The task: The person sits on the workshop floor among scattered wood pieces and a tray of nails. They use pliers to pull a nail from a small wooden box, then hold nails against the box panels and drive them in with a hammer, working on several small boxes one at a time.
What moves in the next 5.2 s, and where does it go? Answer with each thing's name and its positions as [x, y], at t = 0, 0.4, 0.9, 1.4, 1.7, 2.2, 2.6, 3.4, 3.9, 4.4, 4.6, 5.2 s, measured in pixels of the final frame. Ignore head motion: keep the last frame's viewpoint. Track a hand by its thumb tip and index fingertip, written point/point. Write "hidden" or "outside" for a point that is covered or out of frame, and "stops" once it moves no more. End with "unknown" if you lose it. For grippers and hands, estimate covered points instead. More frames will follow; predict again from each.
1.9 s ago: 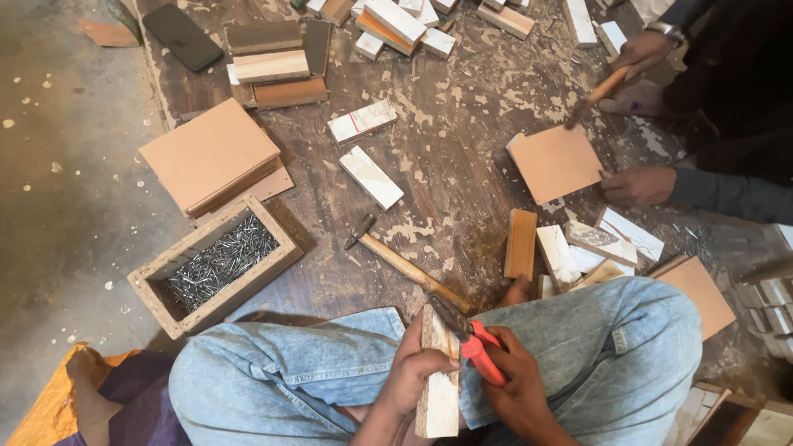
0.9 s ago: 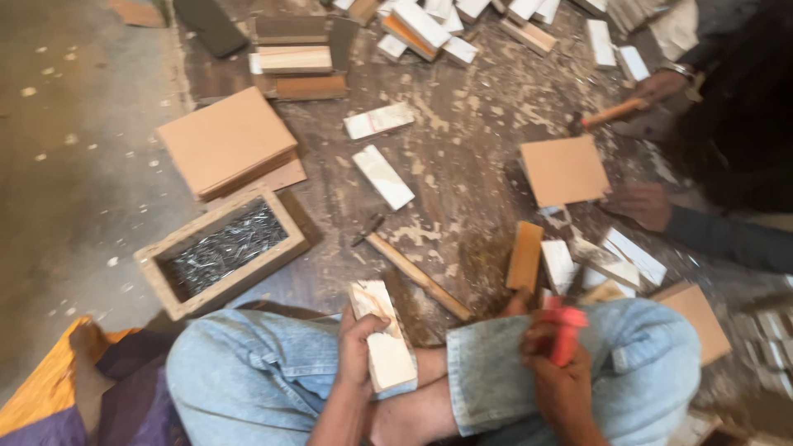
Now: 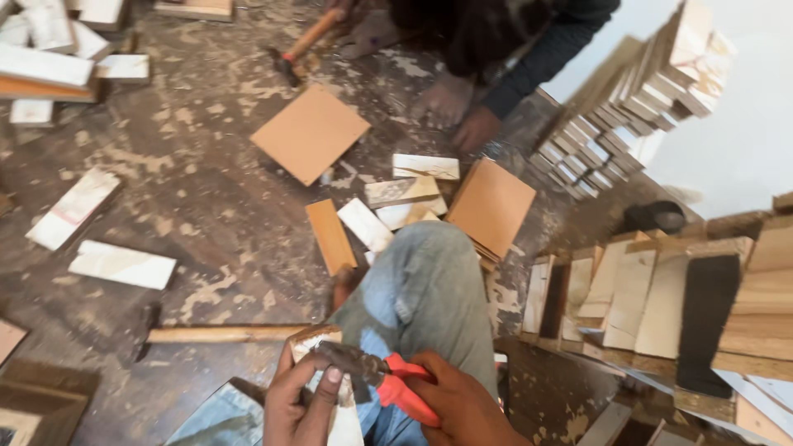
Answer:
red-handled pliers: [382, 377] [498, 357] hidden hidden hidden hidden hidden hidden hidden hidden hidden hidden
wooden-handled hammer: [217, 334] [217, 334] [217, 334] [217, 334] [192, 335] [193, 209] [213, 183] stops
white laminated wood block: [335, 390] [340, 375] [181, 424] outside outside [151, 328] [175, 330] [179, 331] [166, 335] [184, 320] [159, 325] [162, 324]
white laminated wood block: [123, 265] [123, 265] [123, 265] [123, 265] [123, 265] [123, 265] [102, 270] [158, 261] [88, 268] [93, 257] stops
left hand: [341, 365]/[348, 360] [334, 347]/[340, 346] [137, 418]/[149, 412] outside outside/[22, 438] [153, 350]/[152, 326] [170, 367]/[153, 334] [172, 368]/[152, 340] [159, 365]/[152, 340] [174, 350]/[169, 332] [161, 353]/[128, 328] outside
right hand: [423, 415]/[395, 380] [502, 408]/[489, 358] unknown

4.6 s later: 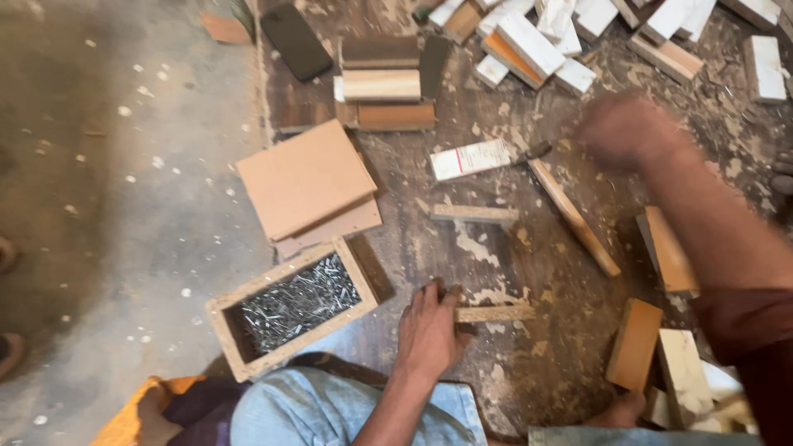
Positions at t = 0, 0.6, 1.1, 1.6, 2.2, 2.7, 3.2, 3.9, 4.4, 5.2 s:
tan rectangular panel: [306, 178] [310, 174] [486, 246] [553, 222] [475, 256] stops
left hand: [468, 333]/[458, 290] [331, 204]/[327, 204] [436, 244]/[441, 240] [459, 332]/[464, 295] [446, 324]/[435, 291] [448, 319]/[441, 289] [444, 318]/[444, 297] [332, 283]/[323, 281] [340, 278]/[345, 278] [513, 314]/[516, 300]
right hand: [578, 139]/[587, 130] [591, 379]/[581, 347] [599, 288]/[582, 255] [589, 266]/[594, 235] [520, 267]/[521, 237] [527, 312]/[523, 289] [526, 311]/[520, 294] [525, 314]/[518, 294] [523, 316]/[518, 297] [528, 317]/[522, 299]

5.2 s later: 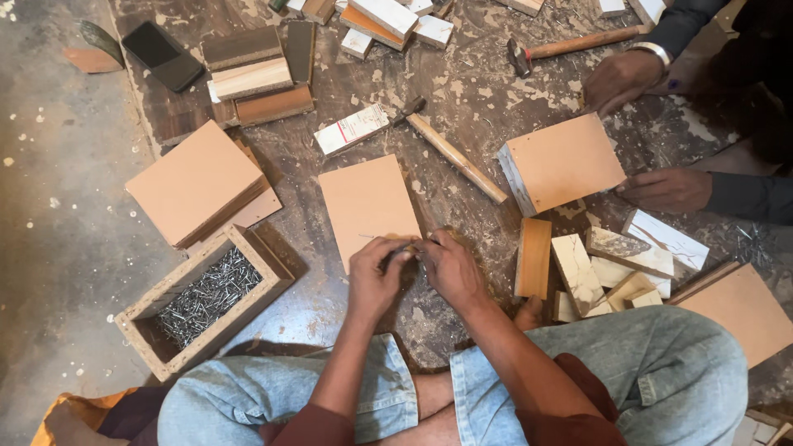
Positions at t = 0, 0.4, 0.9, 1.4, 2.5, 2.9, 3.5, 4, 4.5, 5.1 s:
wooden-handled hammer: [452, 155] [452, 155] [452, 155] [452, 155] [457, 284] [443, 281] [434, 282] [459, 273] [451, 284] [412, 282]
left hand: [402, 253]/[402, 240] [403, 253]/[410, 241] [405, 256]/[407, 248] [414, 251]/[416, 246] [413, 251]/[408, 226] [414, 253]/[406, 222] [405, 262]/[400, 213] [375, 245]/[375, 219] [340, 261]/[335, 241] [358, 263]/[358, 248]
right hand: [424, 254]/[416, 240] [425, 255]/[418, 241] [425, 255]/[417, 239] [447, 225]/[452, 197] [453, 330]/[451, 331] [445, 330]/[449, 324] [433, 325]/[441, 321] [449, 324]/[452, 312] [445, 344]/[439, 328] [428, 339]/[430, 341]

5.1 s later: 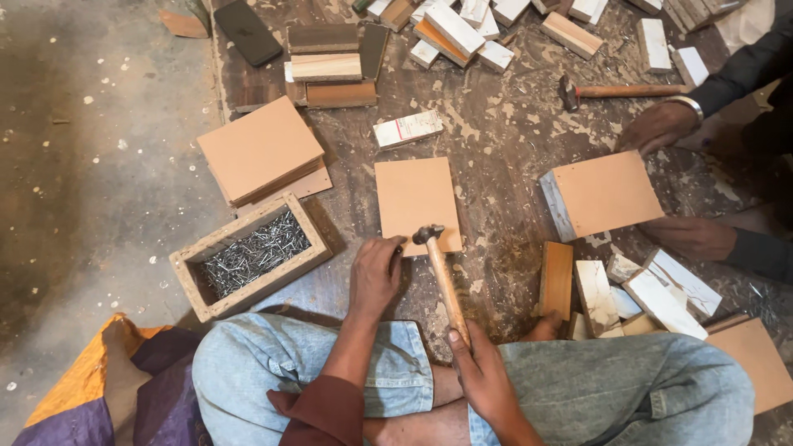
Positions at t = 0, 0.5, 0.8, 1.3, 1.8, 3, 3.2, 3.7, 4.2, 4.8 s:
wooden-handled hammer: [444, 280] [431, 287] [447, 281] [424, 285] [464, 250] [487, 204] stops
white laminated wood block: hidden hidden hidden hidden hidden [398, 232] [413, 247] hidden hidden hidden
tan rectangular panel: [418, 206] [418, 205] [417, 206] [418, 205] [416, 206] [475, 186] [417, 192] [407, 200] stops
left hand: [397, 253]/[400, 238] [398, 256]/[390, 220] [396, 257]/[393, 236] [385, 258]/[384, 235] [391, 257]/[377, 230] [383, 241]/[384, 222] [384, 253]/[381, 235] [380, 255]/[378, 233] [379, 251]/[383, 234] [344, 241]/[337, 237]
right hand: [452, 334]/[451, 338] [446, 339]/[452, 328] [457, 332]/[459, 332] [446, 338]/[450, 333] [467, 300]/[464, 311] [501, 221]/[500, 202] [442, 221]/[446, 195] [447, 247]/[444, 225] [451, 241]/[448, 232] [454, 245]/[448, 235]

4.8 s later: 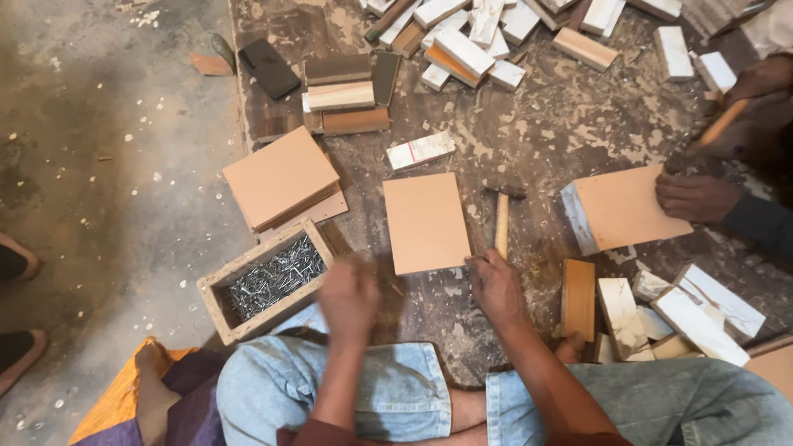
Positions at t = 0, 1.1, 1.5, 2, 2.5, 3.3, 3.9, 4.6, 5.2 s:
wooden-handled hammer: [502, 223] [502, 223] [502, 223] [502, 223] [507, 234] [487, 297] [483, 295] [492, 295] [460, 300]
left hand: [362, 265]/[356, 260] [281, 256]/[280, 254] [387, 250]/[390, 242] [430, 255]/[434, 247] [459, 264]/[465, 258] [460, 270]/[459, 237] [449, 274]/[450, 227] [408, 255]/[407, 246] [392, 266]/[390, 246]
right hand: [471, 266]/[465, 256] [468, 265]/[465, 257] [471, 267]/[467, 260] [471, 270]/[468, 263] [484, 264]/[499, 245] [491, 354]/[495, 334] [483, 352]/[487, 335] [486, 338]/[480, 339] [465, 345]/[465, 342]

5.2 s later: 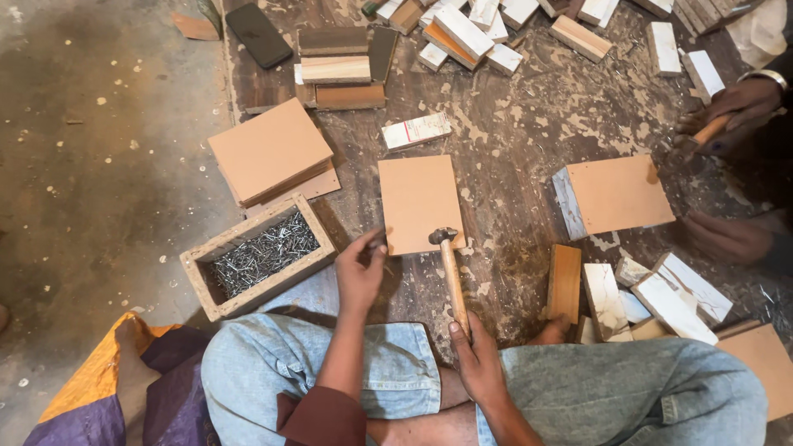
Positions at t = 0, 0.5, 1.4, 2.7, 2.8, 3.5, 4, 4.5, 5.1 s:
wooden-handled hammer: [452, 280] [446, 283] [445, 285] [489, 228] [500, 200] stops
white laminated wood block: hidden hidden hidden hidden [436, 249] [441, 231] stops
white marble-patterned wood block: hidden hidden hidden hidden hidden hidden hidden [456, 277] [569, 248]
left hand: [385, 245]/[384, 225] [399, 249]/[404, 241] [390, 253]/[386, 229] [394, 253]/[402, 239] [397, 253]/[405, 240] [138, 429]/[123, 443] [148, 437]/[131, 432] [422, 313]/[408, 279] [487, 306]/[486, 234]
right hand: [454, 325]/[453, 322] [451, 326]/[450, 321] [455, 328]/[458, 317] [480, 269]/[501, 240] [465, 259]/[485, 218] [487, 236]/[487, 212] [520, 233]/[516, 222] [523, 291]/[494, 249] [580, 262]/[607, 203]

